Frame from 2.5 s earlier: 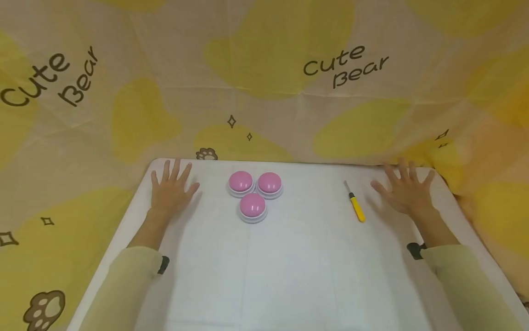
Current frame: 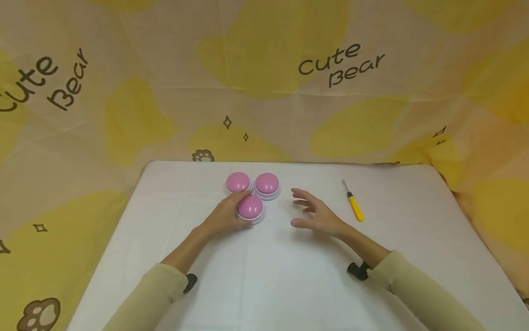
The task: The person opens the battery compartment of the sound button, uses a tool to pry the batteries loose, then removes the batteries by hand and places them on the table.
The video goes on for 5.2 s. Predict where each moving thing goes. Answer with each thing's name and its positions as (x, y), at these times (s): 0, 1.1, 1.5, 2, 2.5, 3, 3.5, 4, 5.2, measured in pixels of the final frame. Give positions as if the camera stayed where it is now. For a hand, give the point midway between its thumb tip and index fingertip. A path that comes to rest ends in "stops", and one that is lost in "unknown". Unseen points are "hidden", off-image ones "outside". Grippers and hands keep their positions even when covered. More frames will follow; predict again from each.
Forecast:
pink and white sound button: (250, 209) (260, 208) (262, 207) (264, 209) (265, 213) (265, 219) (267, 223) stops
left hand: (249, 208) (256, 205) (258, 206) (258, 209) (261, 210) (266, 220) (267, 226) stops
right hand: (288, 206) (278, 209) (276, 208) (275, 210) (272, 217) (272, 221) (269, 220) (266, 219) (263, 221)

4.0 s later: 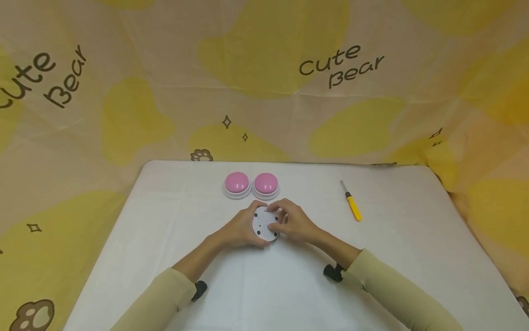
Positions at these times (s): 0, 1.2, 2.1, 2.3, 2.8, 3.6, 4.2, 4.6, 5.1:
right hand: (266, 219) (263, 221) (263, 221) (264, 221) (264, 221) (265, 221) (265, 222) (270, 217) (273, 211)

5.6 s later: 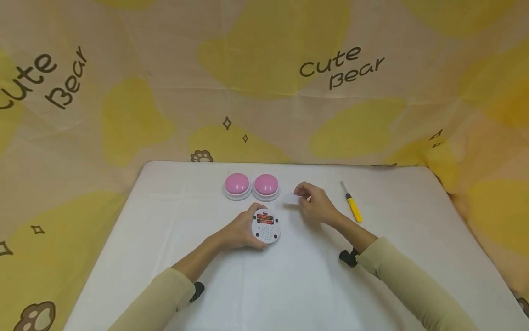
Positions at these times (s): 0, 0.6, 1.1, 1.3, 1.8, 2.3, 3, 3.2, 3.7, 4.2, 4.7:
white battery cover: (292, 199) (302, 196) stops
yellow-handled screwdriver: (352, 204) (352, 204) (352, 204) (352, 204) (352, 204) (352, 204) (347, 200) (346, 200) (347, 199) (346, 200) (334, 193)
right hand: (295, 197) (305, 194) (305, 196) (305, 196) (324, 185) (340, 191) (343, 204) (342, 204) (342, 203) (338, 201) (330, 194)

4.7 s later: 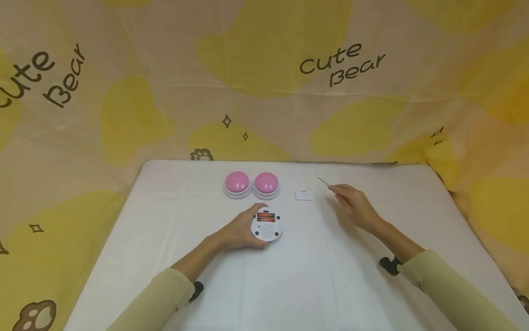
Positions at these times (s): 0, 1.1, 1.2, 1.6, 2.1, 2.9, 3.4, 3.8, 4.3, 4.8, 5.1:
yellow-handled screwdriver: (336, 191) (314, 203) (314, 204) (307, 208) (302, 210) (296, 212) stops
right hand: (330, 193) (307, 205) (306, 206) (301, 208) (297, 213) (291, 215) stops

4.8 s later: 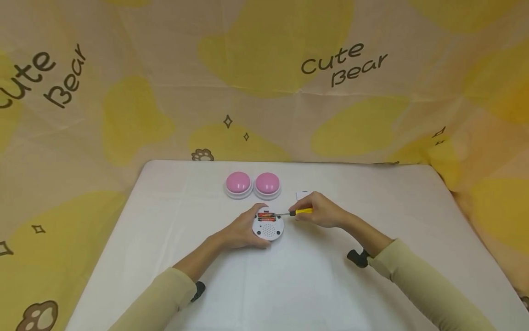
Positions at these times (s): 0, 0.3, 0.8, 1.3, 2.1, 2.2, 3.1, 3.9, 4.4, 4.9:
yellow-handled screwdriver: (294, 212) (296, 213) (296, 214) (296, 214) (297, 214) (297, 214) (298, 214) (302, 215) (305, 216) (306, 217)
left hand: (267, 225) (267, 224) (266, 225) (265, 225) (266, 225) (266, 225) (265, 225) (265, 225) (264, 222) (257, 220)
right hand: (290, 215) (289, 216) (290, 217) (290, 217) (291, 218) (291, 218) (293, 217) (295, 218) (299, 219) (300, 220)

